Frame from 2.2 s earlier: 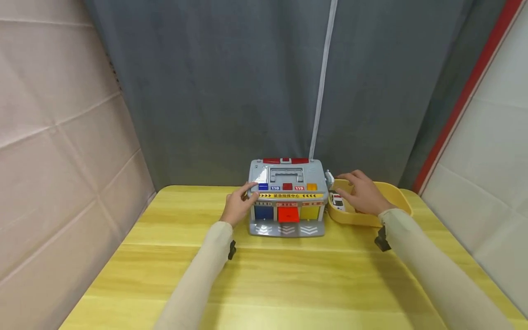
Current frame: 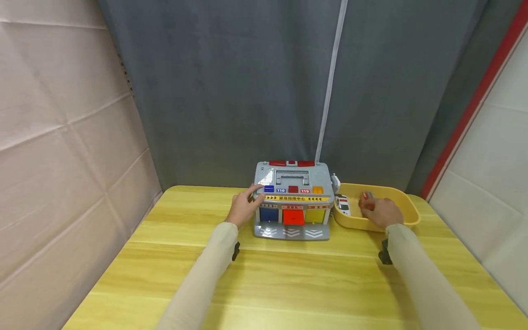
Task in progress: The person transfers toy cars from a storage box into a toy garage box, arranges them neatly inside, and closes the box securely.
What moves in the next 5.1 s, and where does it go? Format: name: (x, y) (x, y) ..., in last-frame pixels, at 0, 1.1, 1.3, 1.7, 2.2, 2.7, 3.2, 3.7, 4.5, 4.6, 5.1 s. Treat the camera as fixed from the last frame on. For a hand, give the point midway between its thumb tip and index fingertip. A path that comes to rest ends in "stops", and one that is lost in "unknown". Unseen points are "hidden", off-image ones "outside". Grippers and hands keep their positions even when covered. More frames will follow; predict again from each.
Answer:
red toy fire truck: (367, 200) (364, 194) (363, 194) (361, 194) (361, 198) (363, 201) (362, 206) (361, 211) (352, 219) (351, 220) (342, 225)
right hand: (365, 207) (363, 206) (361, 206) (360, 202) (363, 204) (364, 208) (362, 213) (360, 219) (350, 229) (349, 230) (341, 236)

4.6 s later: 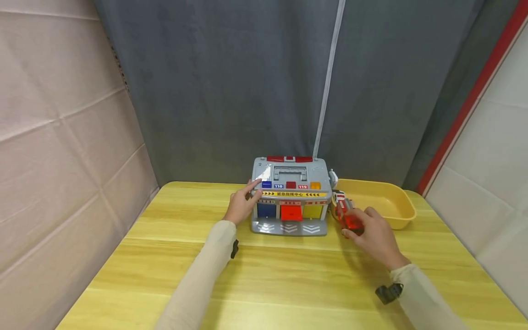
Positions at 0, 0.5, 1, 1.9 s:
red toy fire truck: (348, 215) (340, 221) (329, 225) (312, 228)
right hand: (347, 225) (338, 231) (327, 235) (306, 237)

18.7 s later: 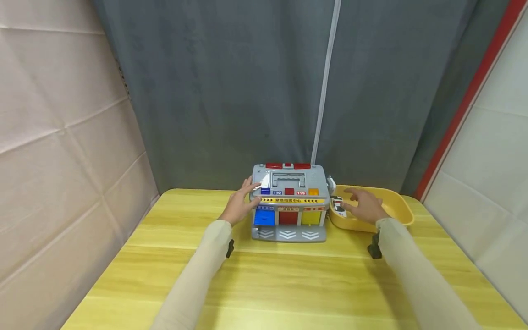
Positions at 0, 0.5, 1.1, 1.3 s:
right hand: (344, 199) (341, 204) (338, 206) (338, 209)

